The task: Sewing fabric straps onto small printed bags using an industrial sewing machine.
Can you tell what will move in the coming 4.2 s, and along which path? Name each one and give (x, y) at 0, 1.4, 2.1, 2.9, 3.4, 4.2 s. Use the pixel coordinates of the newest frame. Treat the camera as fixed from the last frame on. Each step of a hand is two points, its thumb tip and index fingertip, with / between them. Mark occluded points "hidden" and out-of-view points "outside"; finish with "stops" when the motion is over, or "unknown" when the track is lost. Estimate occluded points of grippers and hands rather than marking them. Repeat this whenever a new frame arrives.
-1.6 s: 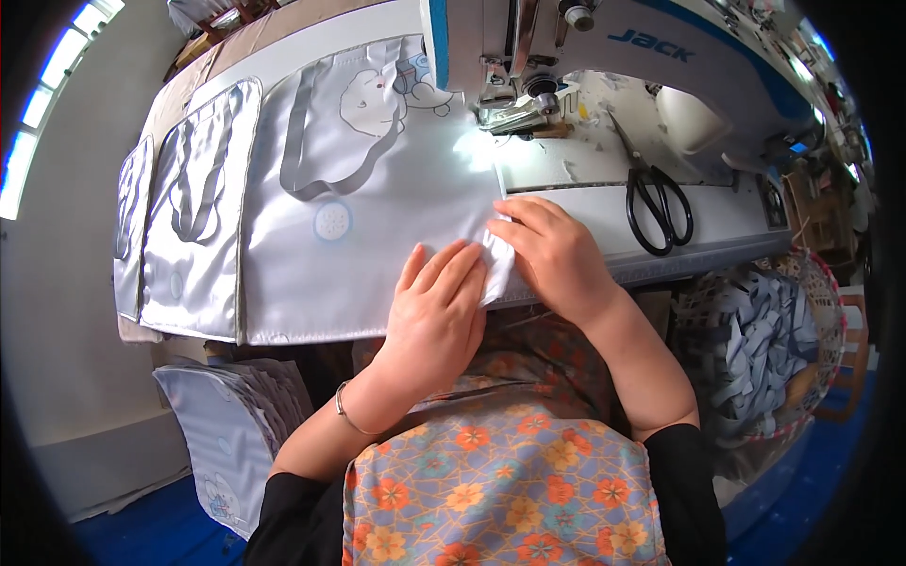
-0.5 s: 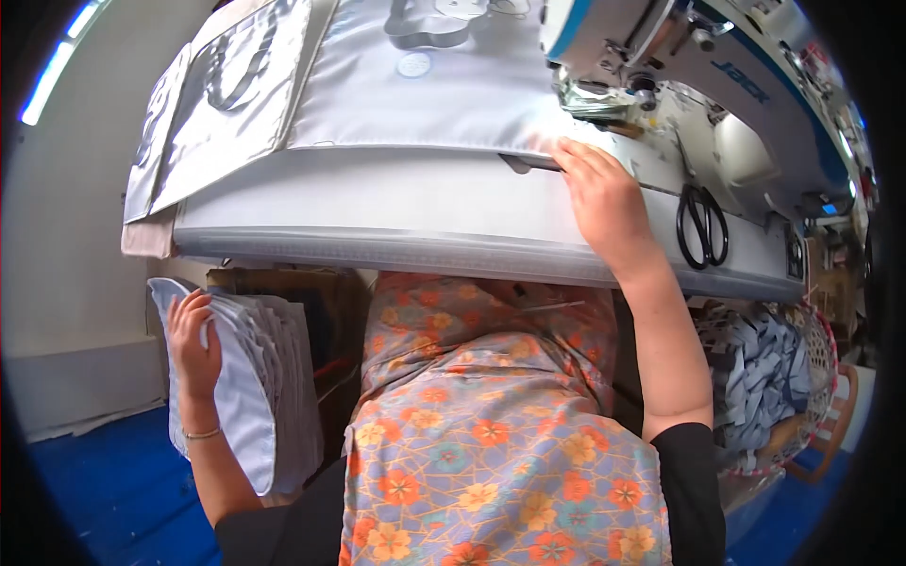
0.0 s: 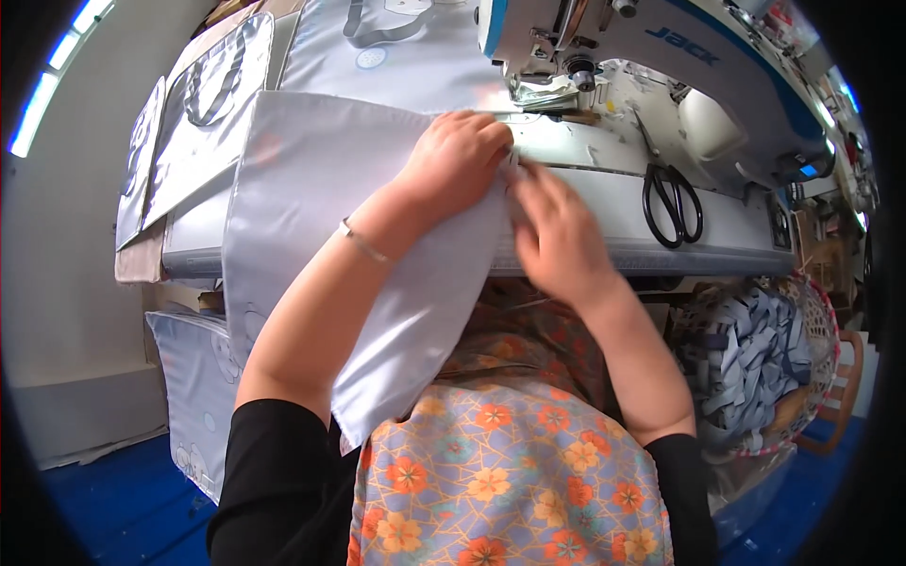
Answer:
satin bag with puppy print: (361, 233) (420, 171) (403, 83) (366, 101) (423, 169) (411, 164)
left hand: (498, 154)/(500, 148) (443, 377)/(448, 279) (338, 203)/(367, 169) (378, 218)/(392, 188) (473, 173)/(494, 135) (408, 192)/(441, 164)
right hand: (524, 222)/(506, 178) (543, 241)/(527, 213) (533, 194)/(515, 172) (510, 156)/(502, 126) (548, 201)/(537, 178) (725, 392)/(738, 387)

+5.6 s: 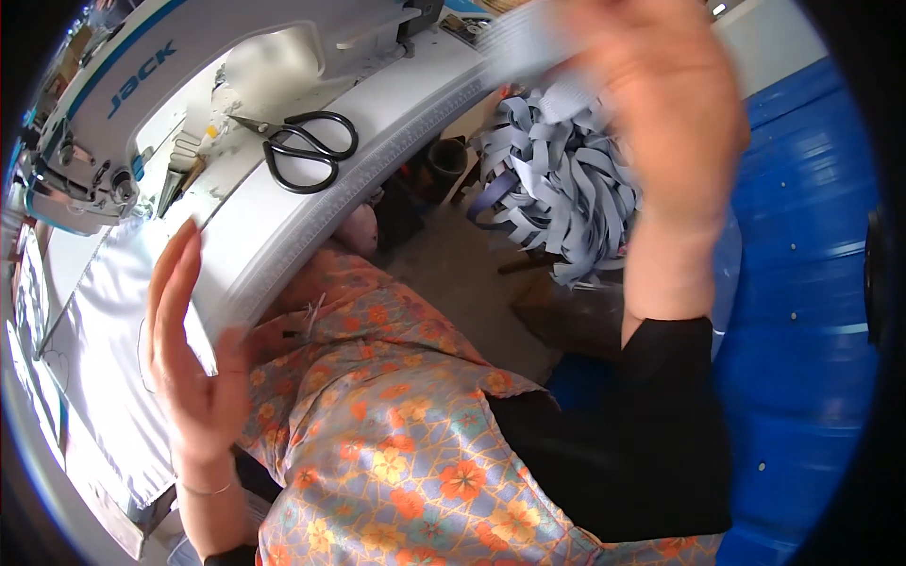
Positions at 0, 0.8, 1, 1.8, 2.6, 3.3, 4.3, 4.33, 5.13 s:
satin bag with puppy print: (113, 361) (113, 361) (113, 361) (132, 356) (112, 348) hidden (135, 357) (133, 351) (121, 361)
grey fabric strap: (531, 50) (60, 363) (83, 374) (92, 355) hidden hidden (88, 354) (90, 358) (67, 388)
bunch of grey fabric straps: (559, 177) (559, 177) (559, 177) (559, 177) (571, 172) (569, 155) (560, 153) (563, 153) (514, 166)
left hand: (224, 316)/(194, 236) (54, 376)/(49, 371) (117, 285)/(112, 263) (159, 245)/(160, 236) (136, 250)/(136, 225) unknown
right hand: (546, 42)/(521, 12) (164, 217)/(168, 220) (169, 219)/(180, 221) (215, 198)/(198, 192) (536, 275)/(543, 260) (537, 128)/(530, 134) (524, 155)/(527, 152) (527, 157)/(531, 154) (204, 242)/(185, 246)

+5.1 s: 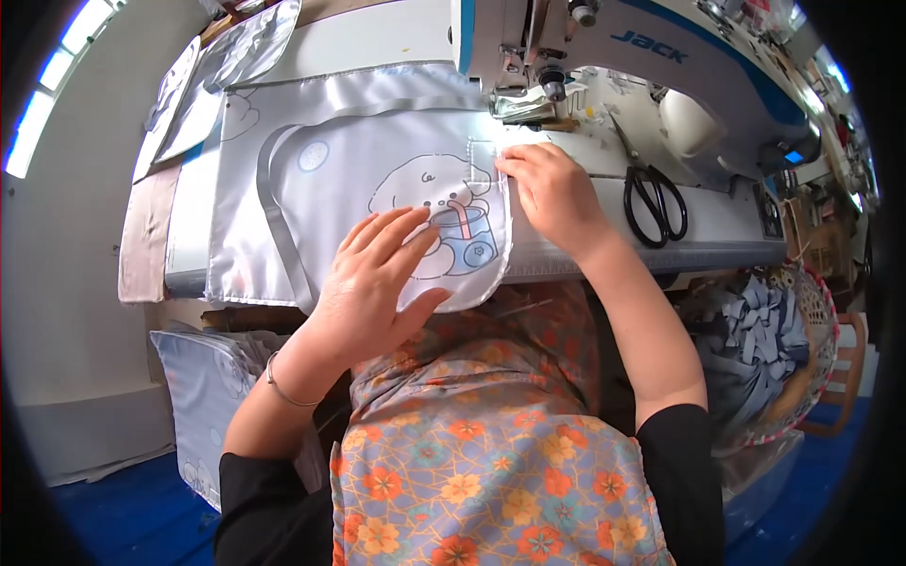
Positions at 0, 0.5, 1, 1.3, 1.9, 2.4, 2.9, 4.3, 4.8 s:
satin bag with puppy print: (357, 181) (356, 149) (346, 139) (346, 139) (361, 145) (367, 127) (357, 111) (382, 174) (389, 159)
grey fabric strap: (272, 141) (270, 150) (332, 142) (307, 168) (292, 140) (303, 120) (367, 90) stops
left hand: (445, 297)/(441, 233) (299, 211)/(269, 172) (393, 197)/(415, 163) (374, 196)/(365, 197) (489, 201)/(500, 172) (480, 187)/(492, 159) (444, 177)/(460, 141) (464, 314)/(472, 289) (461, 301)/(484, 267)
right hand: (519, 177)/(501, 164) (521, 179)/(502, 162) (417, 234)/(424, 156) (506, 195)/(494, 188) (505, 167)/(516, 170) (517, 166)/(500, 153) (516, 158)/(496, 138) (513, 220)/(490, 207) (520, 211)/(501, 194)

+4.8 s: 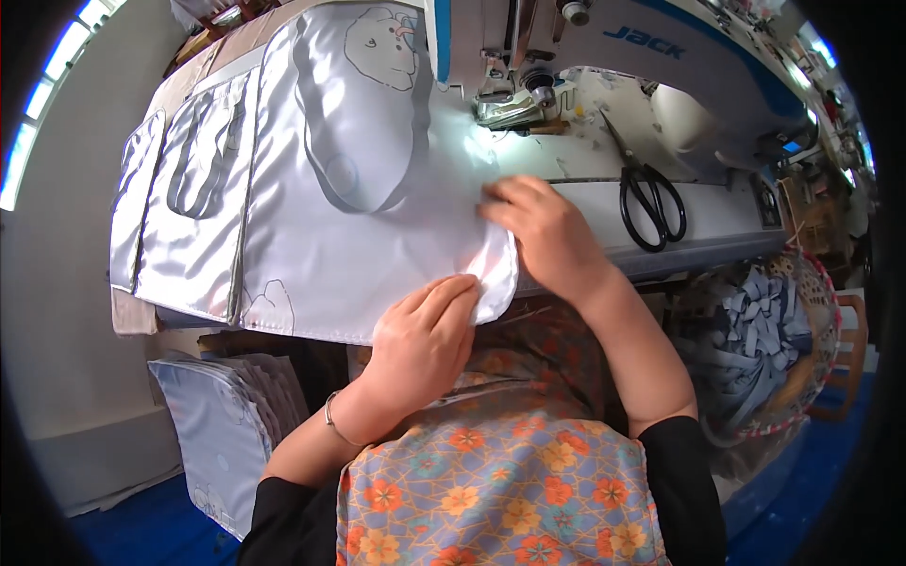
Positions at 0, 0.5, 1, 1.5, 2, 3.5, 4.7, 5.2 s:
satin bag with puppy print: (368, 184) (355, 182) (356, 144) (365, 108) (232, 60) stops
satin bag with puppy print: (210, 439) (210, 439) (211, 442) (289, 387) (359, 304) (373, 230) (333, 144) (341, 230)
left hand: (455, 324)/(476, 289) (353, 356)/(360, 328) (236, 398)/(234, 387) (297, 287)/(301, 285) (473, 147)/(471, 137) (410, 398)/(407, 321) (322, 233)/(337, 199) (463, 197)/(457, 149)
right hand: (511, 224)/(489, 208) (537, 227)/(498, 211) (513, 197)/(493, 186) (494, 186)/(479, 162) (485, 302)/(454, 282) (514, 271)/(496, 247) (479, 185)/(465, 156) (516, 204)/(494, 182)

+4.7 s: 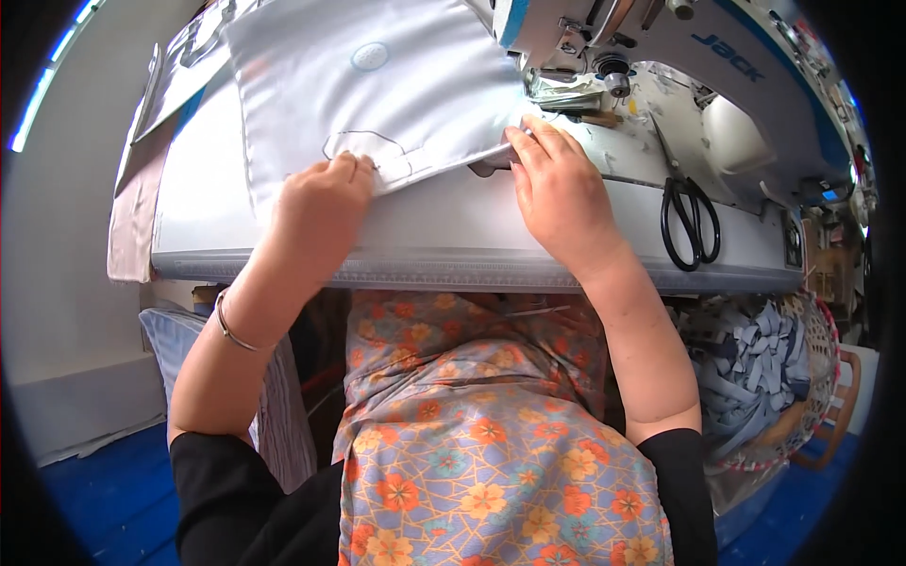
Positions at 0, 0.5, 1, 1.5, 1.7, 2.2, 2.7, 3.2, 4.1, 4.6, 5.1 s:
satin bag with puppy print: (371, 92) (368, 194) (370, 192) (336, 168) (335, 167) (332, 165) (333, 166) (333, 167) (366, 195) (366, 195) (365, 187)
grey fabric strap: hidden hidden hidden hidden hidden hidden (772, 369) (773, 371) (323, 111) (344, 138) (344, 113)
left hand: (340, 191)/(362, 157) (502, 174)/(502, 123) (508, 174)/(509, 121) (449, 148)/(467, 109) unknown
right hand: (519, 165)/(509, 131) (556, 192)/(537, 164) (760, 385)/(772, 375) (794, 385)/(796, 376) (839, 375)/(836, 362) (759, 374)/(762, 350) (766, 358)/(771, 343) (769, 350)/(766, 342) (614, 199)/(593, 171) (531, 124)/(532, 113) (553, 148)/(536, 128)

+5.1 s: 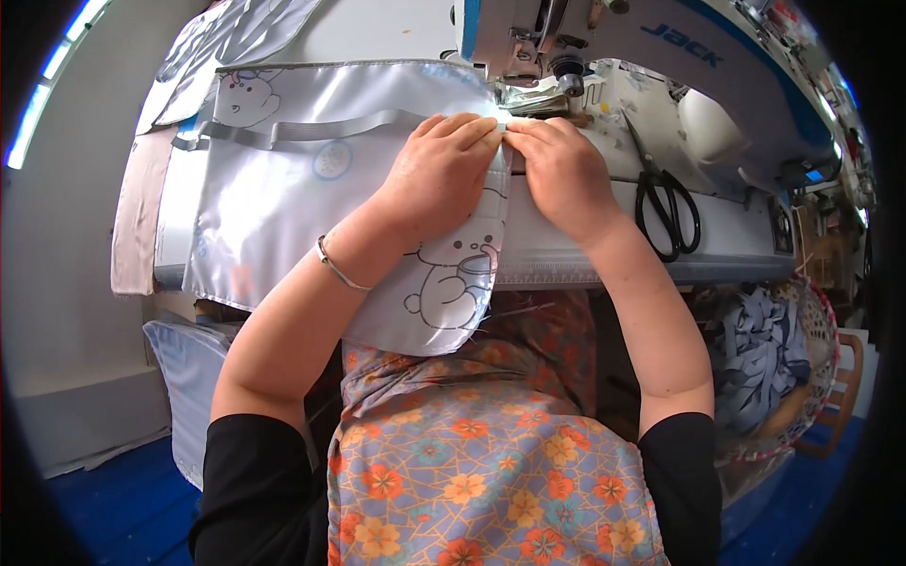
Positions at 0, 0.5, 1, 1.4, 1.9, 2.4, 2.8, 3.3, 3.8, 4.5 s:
satin bag with puppy print: (351, 198) (351, 176) (363, 149) (358, 122) (358, 125) (358, 125) (345, 126) (358, 101) (332, 134) (367, 204)
grey fabric strap: (328, 130) (328, 117) (319, 91) (320, 207) (294, 175) (327, 117) (293, 106) (297, 77) stops
left hand: (481, 162)/(497, 134) (461, 137)/(477, 101) (300, 101)/(303, 87) (335, 219)/(359, 174) (266, 132)/(276, 89) (339, 120)/(341, 81) (479, 167)/(494, 139) (374, 187)/(385, 140) (278, 277)/(290, 244) (455, 340)/(464, 331)
right hand: (528, 151)/(510, 133) (523, 157)/(504, 136) (517, 164)/(502, 142) (505, 187)/(492, 157) (498, 241)/(486, 233) (509, 132)/(514, 140) (525, 152)/(514, 138) (525, 152)/(498, 129) (517, 156)/(493, 131) (528, 253)/(500, 230)

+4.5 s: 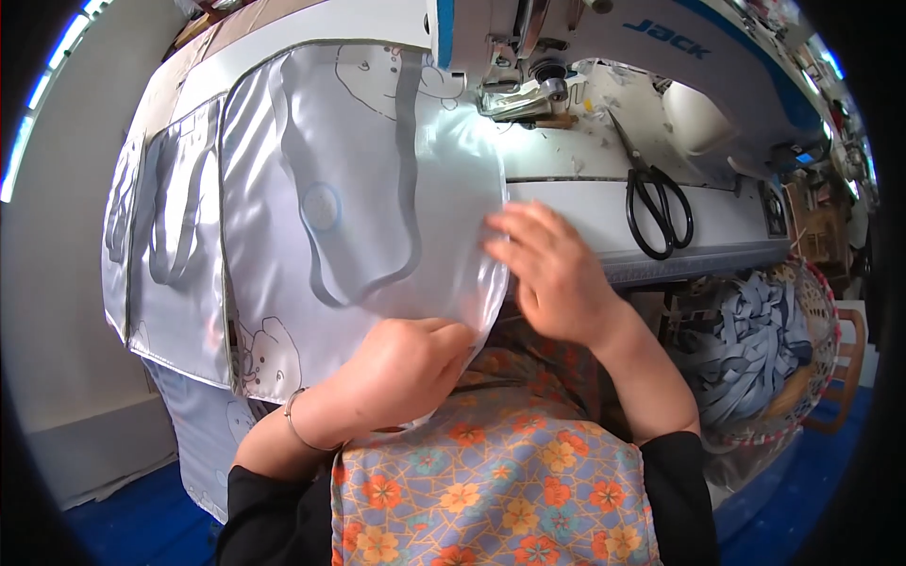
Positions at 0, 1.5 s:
satin bag with puppy print: (354, 226) (322, 137)
left hand: (455, 356)/(462, 347) (241, 405)/(241, 385)
right hand: (522, 262)/(492, 241) (515, 173)/(497, 160)

